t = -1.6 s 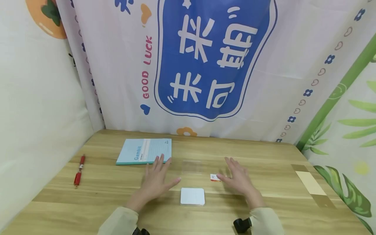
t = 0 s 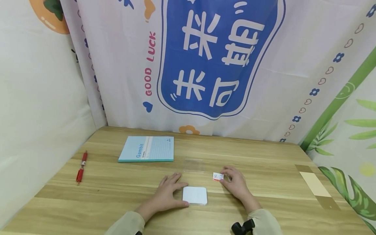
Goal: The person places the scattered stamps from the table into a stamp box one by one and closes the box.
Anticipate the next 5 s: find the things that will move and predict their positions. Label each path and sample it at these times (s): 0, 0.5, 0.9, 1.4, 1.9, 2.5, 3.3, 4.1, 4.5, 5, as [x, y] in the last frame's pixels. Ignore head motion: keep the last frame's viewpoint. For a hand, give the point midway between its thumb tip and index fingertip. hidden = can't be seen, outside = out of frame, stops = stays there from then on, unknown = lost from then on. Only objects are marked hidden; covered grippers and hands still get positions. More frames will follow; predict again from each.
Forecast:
white stamp with red stripe: [219, 177] [218, 176] [217, 176] [202, 178] [191, 193] stops
right hand: [215, 176] [214, 176] [213, 175] [199, 178] [189, 190] [187, 192] [209, 174] [227, 177] stops

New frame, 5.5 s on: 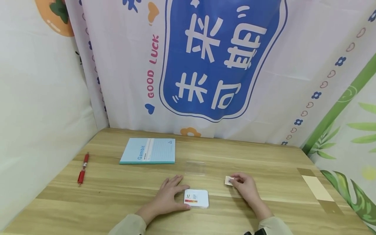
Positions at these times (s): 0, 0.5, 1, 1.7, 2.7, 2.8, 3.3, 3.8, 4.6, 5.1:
small beige stamp: [229, 181] [208, 194] [204, 198] stops
clear plastic box lid: [196, 168] [196, 168] [196, 168] [196, 168] [196, 168] [196, 168] [195, 168] [196, 168] [195, 171] [195, 186]
right hand: [225, 178] [204, 191] [199, 195] [201, 185] [199, 165] [198, 166] [199, 167] [199, 167] [200, 170] [200, 186]

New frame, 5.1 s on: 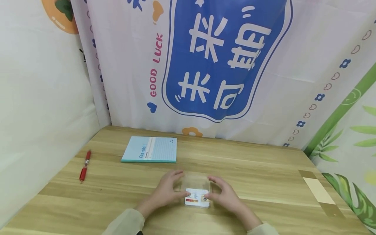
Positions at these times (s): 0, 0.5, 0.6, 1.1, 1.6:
clear plastic box lid: [197, 186] [197, 196] stops
left hand: [183, 183] [184, 193] stops
right hand: [201, 185] [202, 194] stops

